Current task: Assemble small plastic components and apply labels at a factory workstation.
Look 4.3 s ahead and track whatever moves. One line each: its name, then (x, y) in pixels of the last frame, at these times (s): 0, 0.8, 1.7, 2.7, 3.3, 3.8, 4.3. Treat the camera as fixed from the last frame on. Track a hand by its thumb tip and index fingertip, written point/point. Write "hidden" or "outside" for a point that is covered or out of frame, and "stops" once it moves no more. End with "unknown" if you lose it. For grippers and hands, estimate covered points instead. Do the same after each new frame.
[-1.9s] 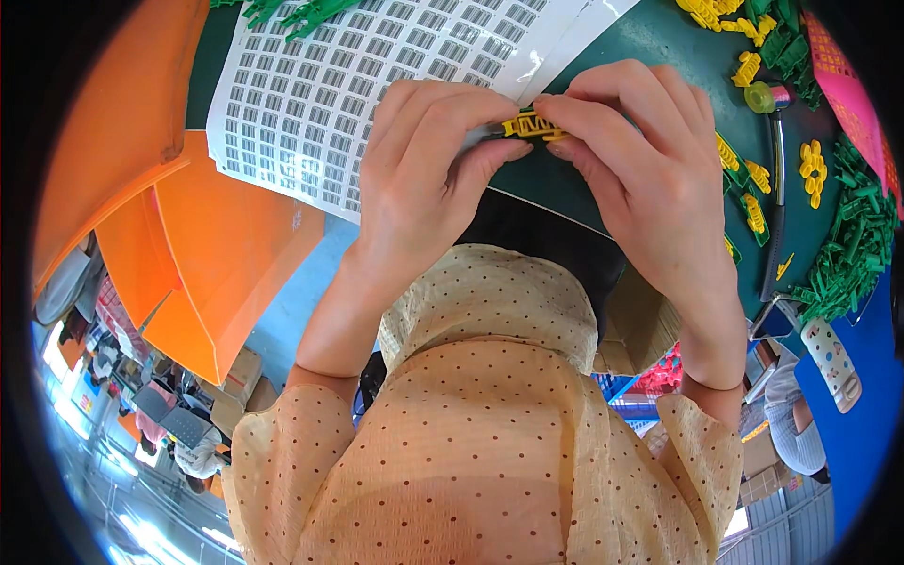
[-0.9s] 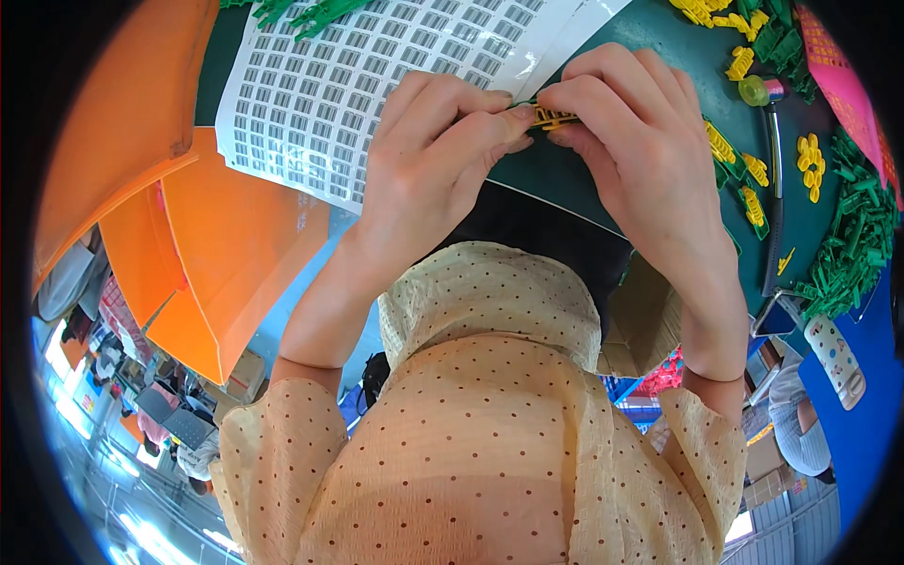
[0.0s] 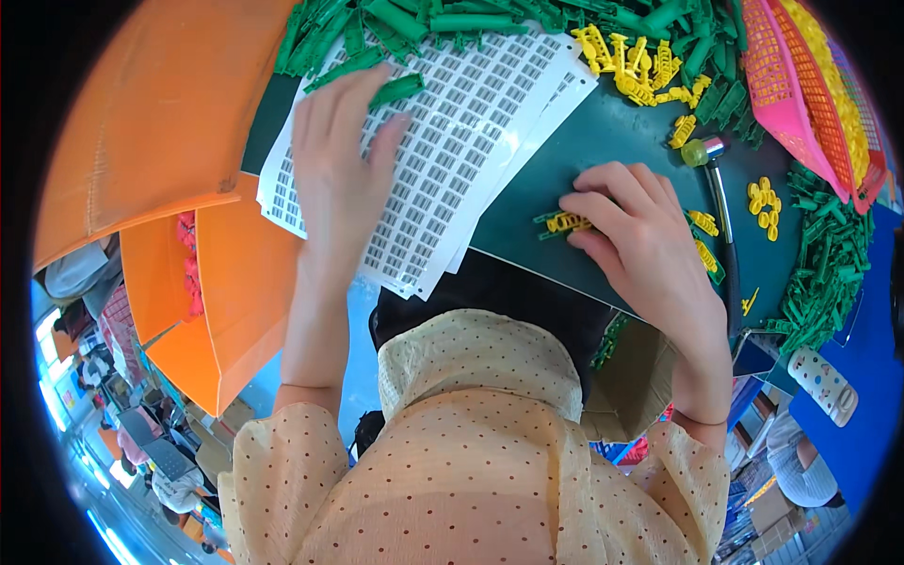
green plastic shell: (554, 225) (585, 217) stops
green plastic shell: (395, 90) (538, 175) (522, 176) (522, 177) (517, 177) (513, 175) (521, 180)
yellow plastic ladder insert: hidden (630, 126) (530, 243) (567, 179) (523, 184) (519, 181) (530, 183)
left hand: (398, 120)/(391, 77) (518, 192)/(530, 160) (534, 261)/(515, 262) (493, 194)/(493, 185) (498, 200)/(487, 180) (497, 198)/(486, 179) (495, 198)/(501, 187)
right hand: (587, 231)/(576, 203) (629, 156)/(639, 148) (554, 249)/(555, 220) (581, 192)/(570, 172) (551, 204)/(545, 197) (553, 204)/(538, 192) (544, 197)/(536, 184)

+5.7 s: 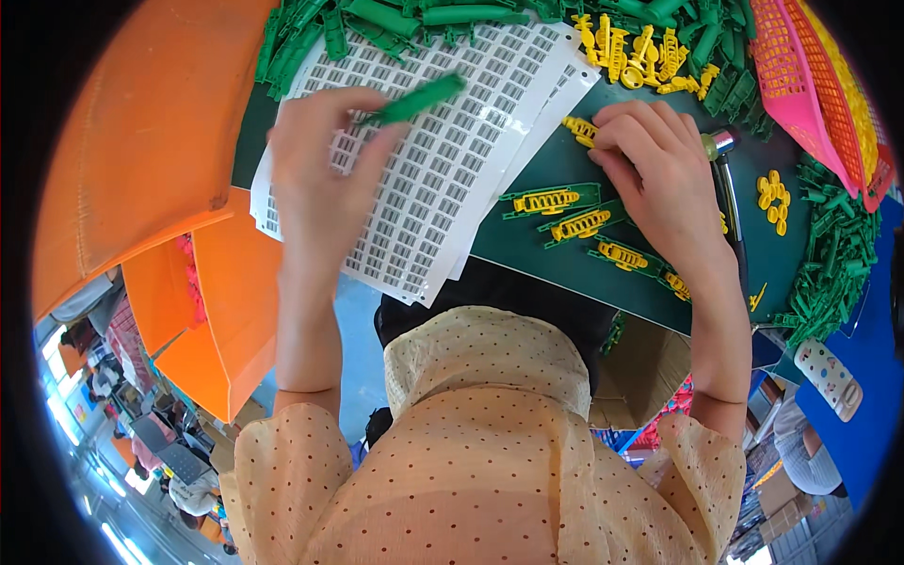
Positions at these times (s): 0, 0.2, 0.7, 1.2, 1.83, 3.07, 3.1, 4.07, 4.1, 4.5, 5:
green plastic shell: (420, 99) (524, 143) (524, 117) (529, 148) (550, 144) (537, 145) (538, 142) (552, 174) stops
yellow plastic ladder insert: (582, 131) (572, 134) (623, 132) (588, 141) (552, 133) (546, 149) (548, 146) (541, 170) stops
yellow plastic ladder insert: hidden hidden hidden hidden hidden hidden hidden (613, 66) (613, 65) (675, 38) (646, 101)
left hand: (383, 124)/(374, 100) (489, 157)/(497, 128) (498, 157)/(503, 115) (533, 170)/(543, 130) (513, 158)/(519, 113) (511, 162)/(518, 149) (511, 162)/(519, 148) (465, 27)/(482, 10) (464, 26)/(482, 9) outside (530, 88)/(549, 43)
right hand: (597, 153)/(607, 143) (588, 157)/(597, 148) (618, 140)/(609, 97) (607, 163)/(614, 111) (572, 153)/(552, 119) (563, 164)/(553, 139) (562, 163)/(552, 138) (610, 72)/(604, 45) (609, 70)/(604, 46) (677, 57)/(683, 25) (654, 110)/(658, 87)

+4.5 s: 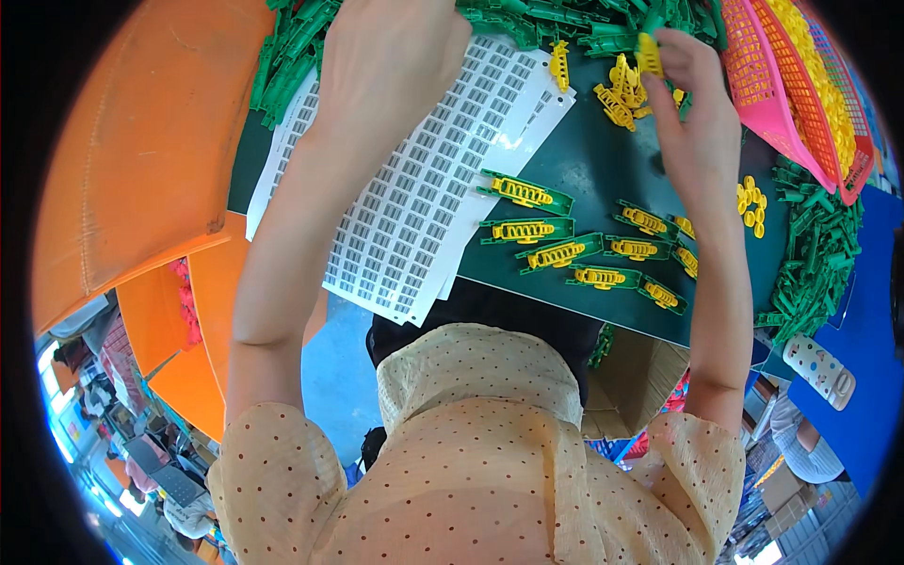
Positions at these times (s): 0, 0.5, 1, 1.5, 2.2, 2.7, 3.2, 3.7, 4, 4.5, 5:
green plastic shell: hidden (517, 116) (515, 118) (513, 120) (505, 127) (521, 130) (540, 139) (534, 179) stops
yellow plastic ladder insert: (648, 56) (620, 120) (550, 137) (529, 119) (528, 125) (526, 129) (531, 140) (522, 178) stops
green plastic shell: hidden hidden hidden hidden hidden hidden hidden hidden (478, 92) (458, 100) (444, 97)
yellow plastic ladder insert: (559, 65) (559, 65) (559, 65) (559, 65) (559, 65) (559, 65) (559, 65) (563, 74) (561, 111) (523, 102) (537, 105)
left hand: (446, 19)/outside (511, 114)/(528, 71) (515, 160)/(536, 117) (484, 140)/(489, 94) (487, 143)/(488, 109) (485, 139)/(496, 123) (489, 155)/(492, 140) (438, 79)/(446, 57) (468, 113)/(472, 89) (480, 152)/(472, 119) (411, 134)/(405, 121)
right hand: (649, 75)/(655, 43) (627, 129)/(630, 106) (562, 155)/(562, 117) (540, 129)/(523, 103) (533, 139)/(518, 110) (533, 138)/(521, 114) (571, 103)/(554, 88) (583, 83)/(574, 65) (567, 129)/(582, 115) (539, 129)/(553, 110) (534, 111)/(526, 82)

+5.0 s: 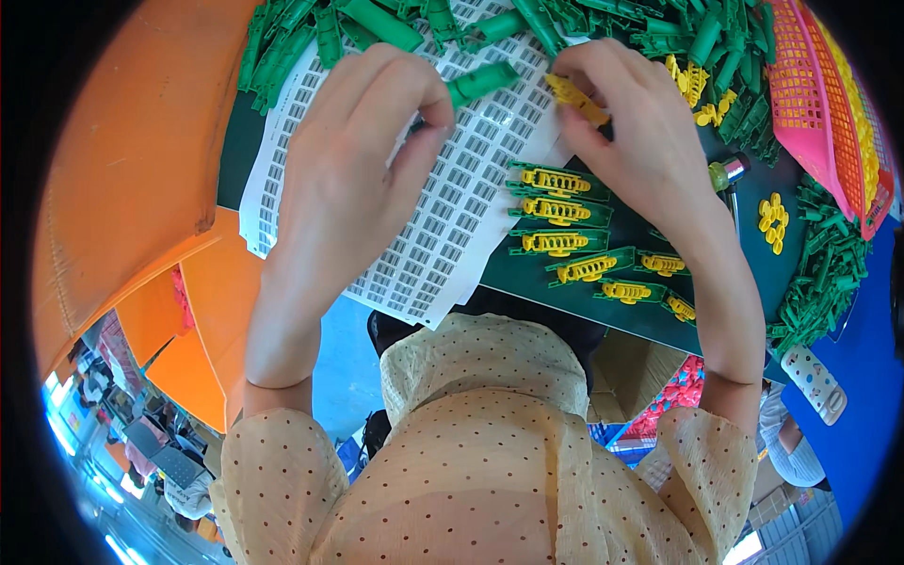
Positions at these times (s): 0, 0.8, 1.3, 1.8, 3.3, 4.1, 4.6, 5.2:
green plastic shell: (475, 85) (559, 120) (570, 129) (562, 129) (576, 137) (588, 180) stops
yellow plastic ladder insert: (576, 99) (620, 151) (577, 124) (572, 128) (581, 134) (577, 178) stops
yellow plastic ladder insert: hidden hidden hidden hidden hidden (652, 105) (637, 109) (621, 97)
left hand: (431, 125)/(428, 112) (518, 135)/(535, 98) (532, 140)/(549, 104) (527, 139)/(544, 106) (527, 140)/(550, 128) (578, 119)/(608, 105) (609, 146)/(608, 95) (576, 122)/(578, 116)
right hand: (571, 105)/(567, 73) (637, 170)/(626, 134) (596, 146)/(580, 113) (591, 150)/(574, 117) (582, 148)/(580, 122) (649, 104)/(647, 79) (657, 118)/(651, 77) (619, 124)/(612, 79)

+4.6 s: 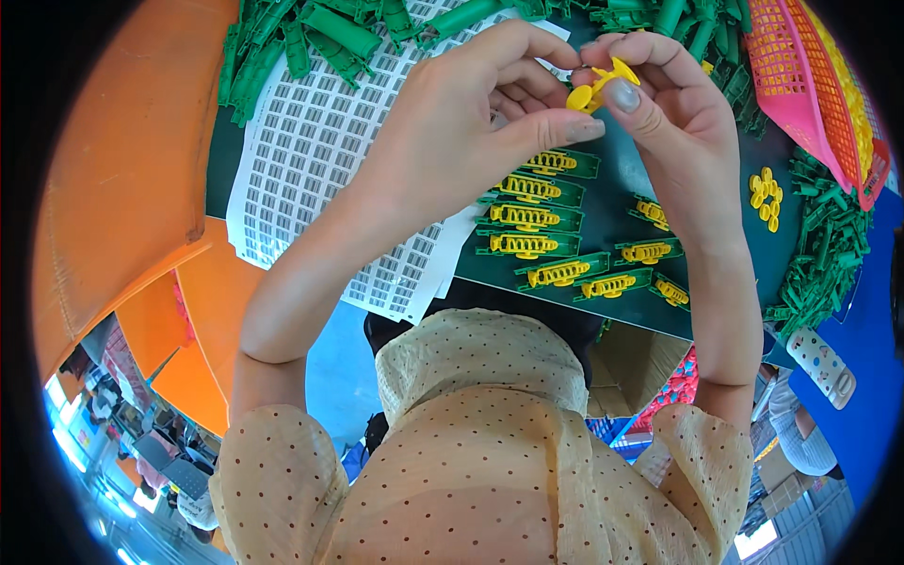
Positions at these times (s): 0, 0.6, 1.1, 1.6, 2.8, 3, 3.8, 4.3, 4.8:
green plastic shell: hidden hidden (543, 90) (533, 91) (522, 106) (515, 105) (518, 103) (524, 109) (527, 111)
yellow plastic ladder insert: (600, 85) (579, 74) (591, 59) (576, 70) (544, 106) (532, 107) stops
left hand: (574, 125)/(570, 75) (539, 105)/(534, 97) (523, 98)/(527, 61) (512, 113)/(522, 68) (498, 121)/(510, 88) (499, 123)/(503, 89) (489, 121)/(501, 87) (477, 123)/(493, 111) (479, 123)/(498, 108)
right hand: (621, 91)/(612, 52) (580, 101)/(572, 59) (607, 94)/(604, 61) (589, 97)/(576, 65) (560, 123)/(539, 90) (548, 123)/(526, 91) (525, 98)/(517, 72) (543, 122)/(527, 91) (538, 120)/(532, 96)

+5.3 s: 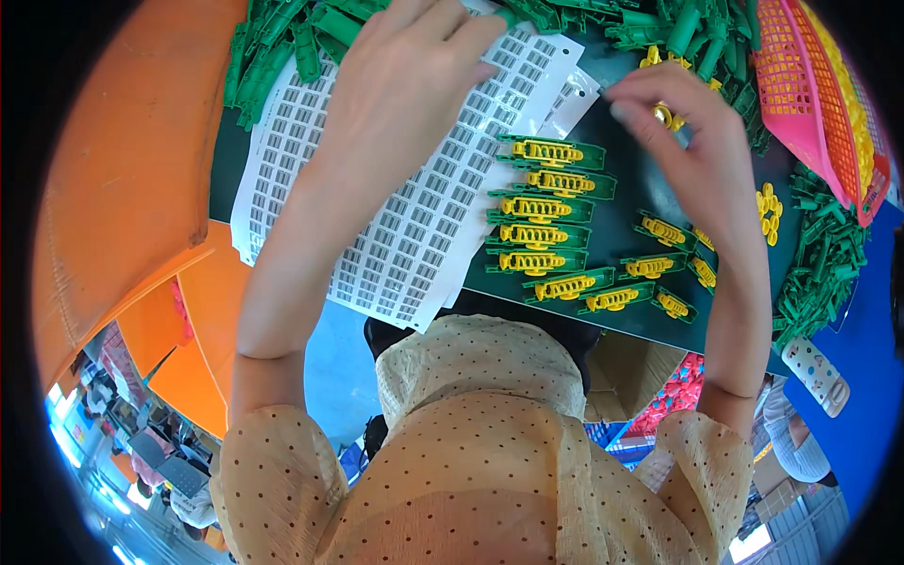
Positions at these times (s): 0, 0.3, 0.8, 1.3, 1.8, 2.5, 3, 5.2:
green plastic shell: hidden (524, 56) (557, 111) (584, 120) (596, 114) (597, 107) (554, 87) (566, 117)
yellow plastic ladder insert: hidden (642, 78) (635, 79) (651, 75) (611, 90) (669, 82) (619, 116) (575, 114)
left hand: (483, 68)/(502, 30) (496, 76)/(526, 41) (570, 97)/(601, 60) (567, 105)/(562, 80) (607, 64)/(618, 44) (602, 133)/(582, 98) (514, 99)/(522, 62) (531, 123)/(547, 103)
right hand: (618, 118)/(620, 108) (659, 85)/(643, 63) (648, 87)/(625, 61) (656, 88)/(650, 54) (636, 111)/(632, 79) (668, 101)/(667, 73) (628, 139)/(626, 118) (579, 130)/(569, 103)

